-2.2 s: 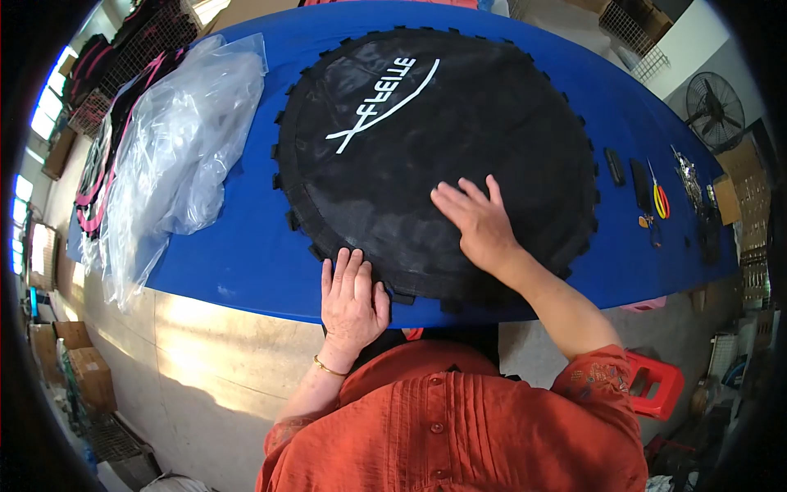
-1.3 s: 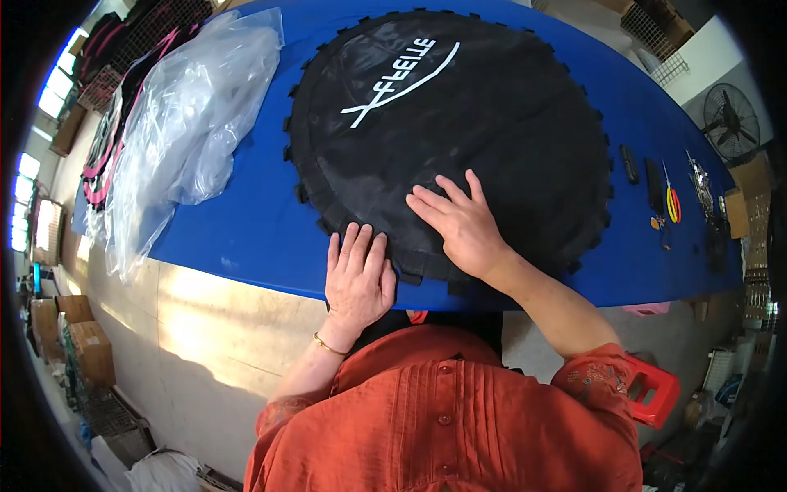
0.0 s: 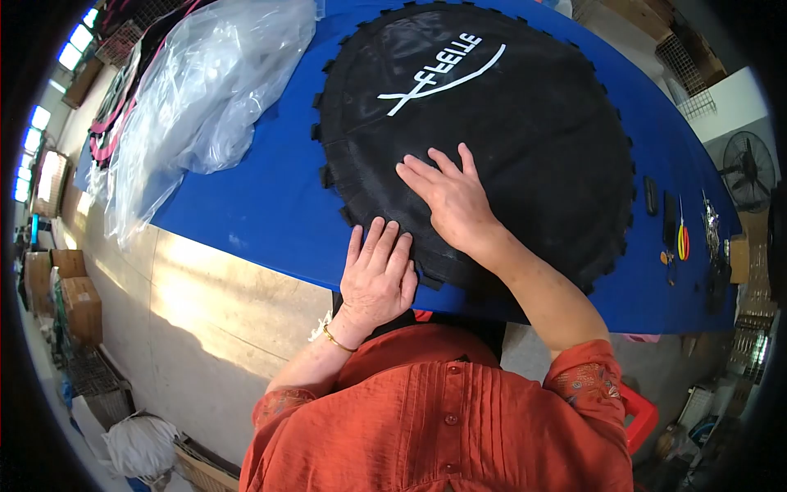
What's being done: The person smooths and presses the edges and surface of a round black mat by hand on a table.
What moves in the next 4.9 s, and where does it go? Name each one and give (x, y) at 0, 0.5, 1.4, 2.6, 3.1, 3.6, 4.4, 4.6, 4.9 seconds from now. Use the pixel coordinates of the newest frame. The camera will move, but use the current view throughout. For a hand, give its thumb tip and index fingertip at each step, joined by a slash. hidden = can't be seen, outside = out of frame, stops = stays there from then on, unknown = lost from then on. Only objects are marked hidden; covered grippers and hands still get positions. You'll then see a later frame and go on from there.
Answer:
left hand: (408, 264)/(407, 235) (407, 264)/(407, 235) (406, 263)/(404, 237) (405, 258)/(404, 234) (381, 218)/(383, 200) (411, 234)/(366, 187) unknown
right hand: (438, 197)/(404, 167) (403, 210)/(374, 178) (524, 243)/(494, 213) (518, 238)/(497, 206) (568, 271)/(544, 245) (518, 272)/(489, 251) (521, 269)/(489, 252) (500, 253)/(467, 237) (505, 258)/(470, 240)

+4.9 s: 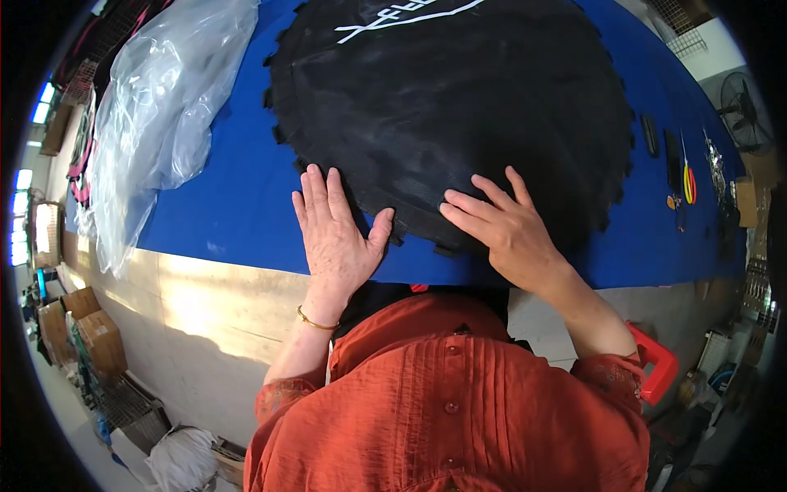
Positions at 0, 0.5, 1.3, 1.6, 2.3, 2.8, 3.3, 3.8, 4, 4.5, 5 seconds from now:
right hand: (490, 220)/(447, 205) (448, 199)/(405, 186) (442, 197)/(394, 184) (408, 174)/(361, 162) (380, 150)/(333, 137) (368, 138)/(321, 126) (359, 130)/(316, 120) (344, 76)/(303, 65) (346, 79)/(305, 68) (376, 144)/(327, 132) (453, 195)/(406, 188)

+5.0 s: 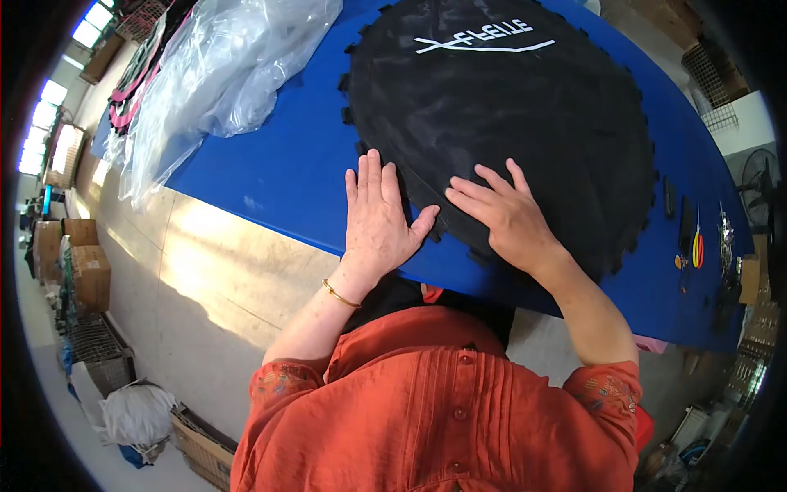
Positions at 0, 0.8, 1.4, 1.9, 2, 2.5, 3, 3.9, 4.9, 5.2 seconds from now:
right hand: (494, 209)/(454, 192) (513, 224)/(474, 210) (497, 212)/(458, 197) (497, 211)/(456, 195) (507, 219)/(468, 203) (540, 245)/(506, 229) (510, 197)/(472, 168) (530, 146)/(515, 109) (555, 116)/(545, 87) (551, 107)/(544, 80)

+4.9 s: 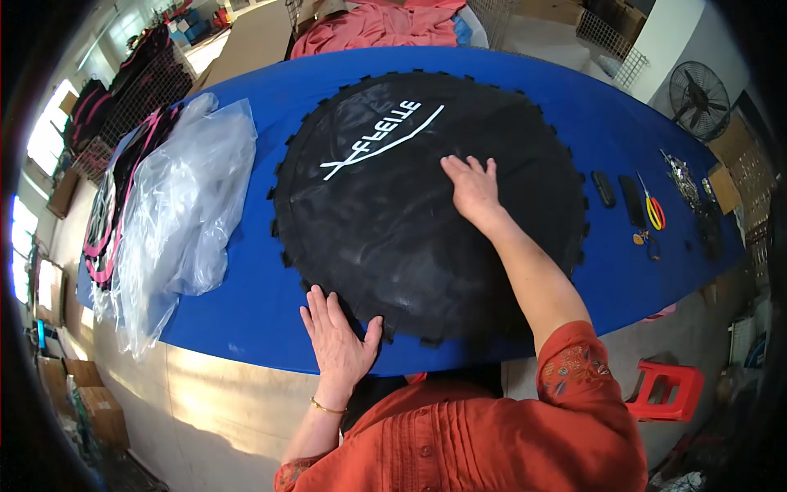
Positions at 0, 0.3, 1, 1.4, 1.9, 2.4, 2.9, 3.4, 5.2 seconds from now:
right hand: (462, 181)/(445, 158) (457, 174)/(443, 152) (415, 189)/(398, 166) (405, 187)/(389, 164) (336, 206)/(318, 184) (355, 209)/(336, 188) (489, 188)/(479, 164) (436, 235)/(413, 208) (418, 252)/(392, 225)

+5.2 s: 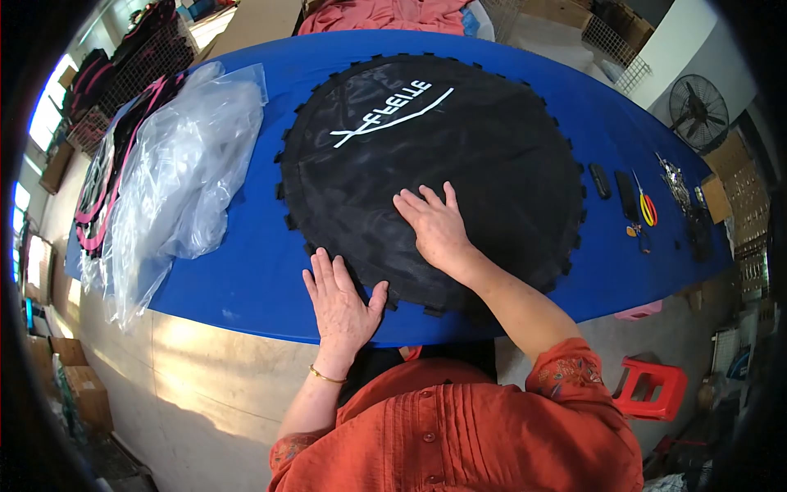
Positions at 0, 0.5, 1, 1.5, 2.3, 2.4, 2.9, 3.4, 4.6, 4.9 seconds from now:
right hand: (424, 222)/(400, 194) (427, 202)/(405, 173) (402, 194)/(380, 167) (376, 198)/(352, 176) (435, 221)/(398, 199) (440, 231)/(403, 214) (427, 231)/(390, 211) (483, 253)/(449, 233) (512, 274)/(489, 258) (519, 270)/(490, 256)

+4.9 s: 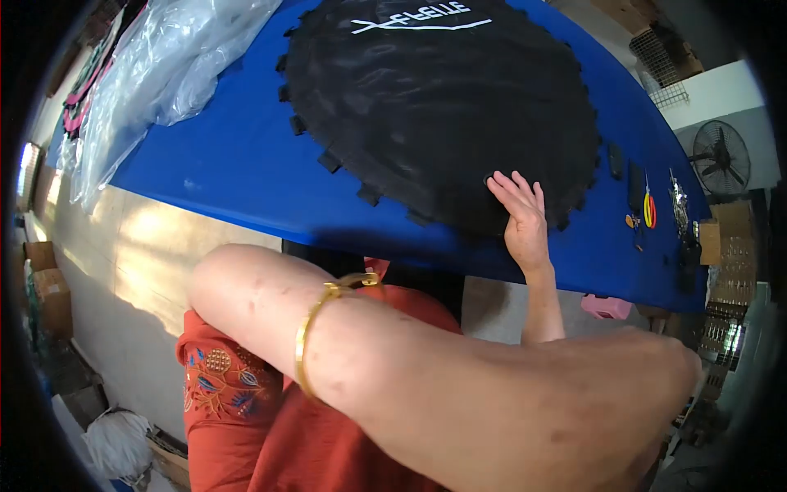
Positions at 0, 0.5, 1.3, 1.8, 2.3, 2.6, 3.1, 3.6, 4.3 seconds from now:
left hand: (650, 459)/(641, 412) (583, 464)/(617, 415) (451, 272)/(460, 250) (344, 168)/(338, 150) (317, 95)/(315, 87) (372, 171)/(368, 146) (383, 204)/(380, 172) (383, 204)/(379, 173) (390, 209)/(379, 173)
right hand: (517, 206)/(490, 181) (517, 206)/(490, 181) (514, 213)/(485, 190) (509, 215)/(484, 192) (457, 210)/(431, 183) (446, 199)/(419, 172) (447, 194)/(417, 170) (439, 184)/(408, 163) (447, 196)/(419, 173)

